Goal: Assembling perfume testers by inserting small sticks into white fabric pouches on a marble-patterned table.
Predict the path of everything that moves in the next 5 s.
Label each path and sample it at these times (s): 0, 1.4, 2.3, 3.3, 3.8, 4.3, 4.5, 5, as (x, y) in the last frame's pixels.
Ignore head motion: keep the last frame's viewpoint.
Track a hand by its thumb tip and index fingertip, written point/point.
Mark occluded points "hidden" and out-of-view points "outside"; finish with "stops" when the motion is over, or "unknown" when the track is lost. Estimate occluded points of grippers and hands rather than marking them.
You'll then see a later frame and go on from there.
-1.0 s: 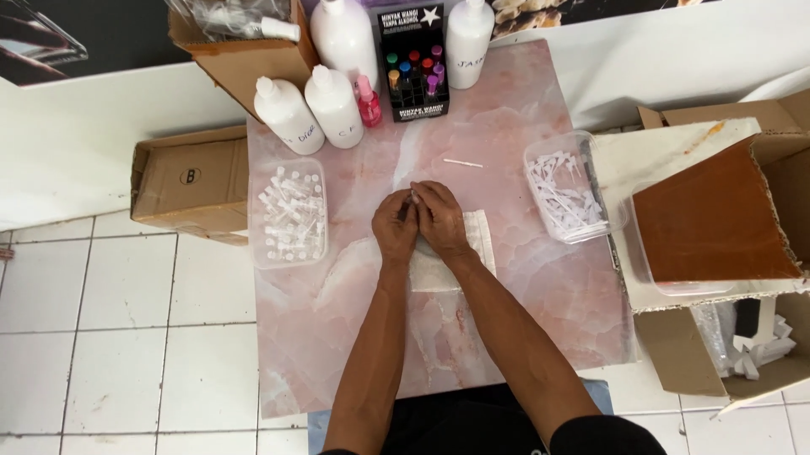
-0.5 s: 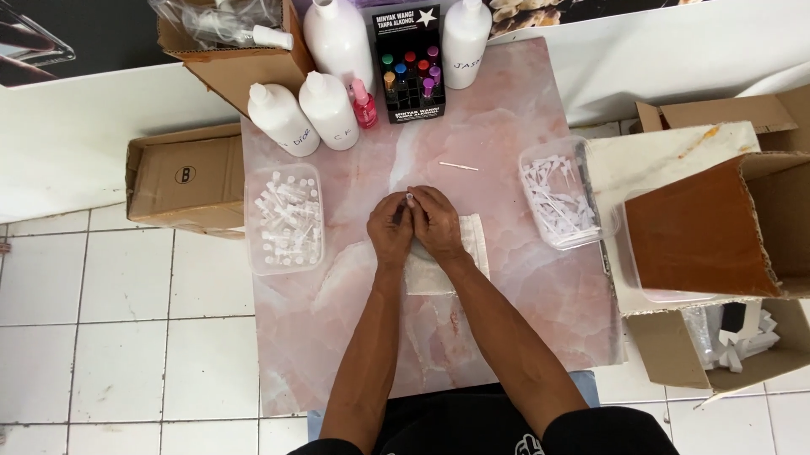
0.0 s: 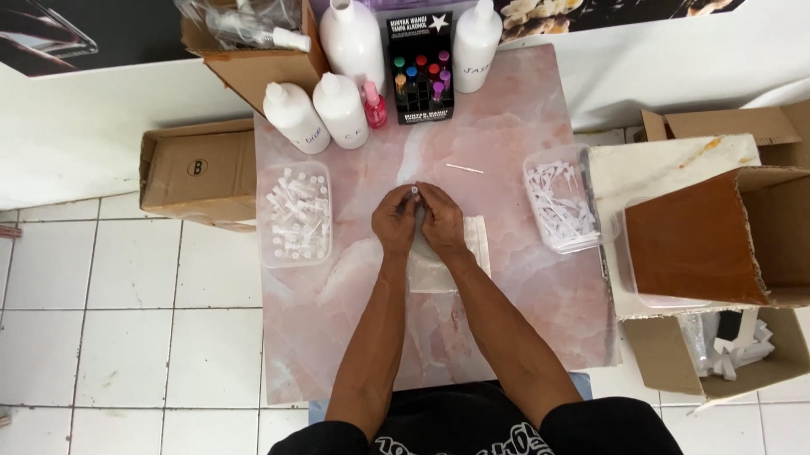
left hand: (416, 196)/(414, 187) (411, 186)/(413, 178) (411, 188)/(412, 182) (409, 181)/(408, 179) stops
right hand: (427, 198)/(415, 182) (428, 186)/(423, 171) (424, 186)/(418, 178) (412, 196)/(413, 179) (412, 195)/(413, 180) (413, 194)/(417, 177) (415, 190)/(415, 183) (410, 196)/(414, 179)

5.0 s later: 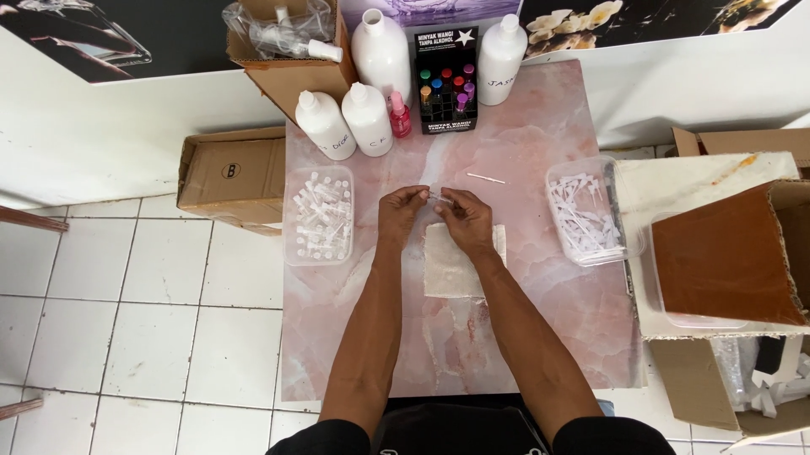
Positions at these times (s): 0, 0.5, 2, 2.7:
small clear perfume tester vial: (437, 197) (436, 197) (434, 195) (371, 206)
left hand: (429, 192)/(428, 186) (430, 194)/(428, 189) (419, 193)/(421, 185) (370, 214)/(372, 203)
right hand: (435, 206)/(439, 189) (438, 204)/(440, 189) (435, 205)/(439, 190) (376, 210)/(371, 192)

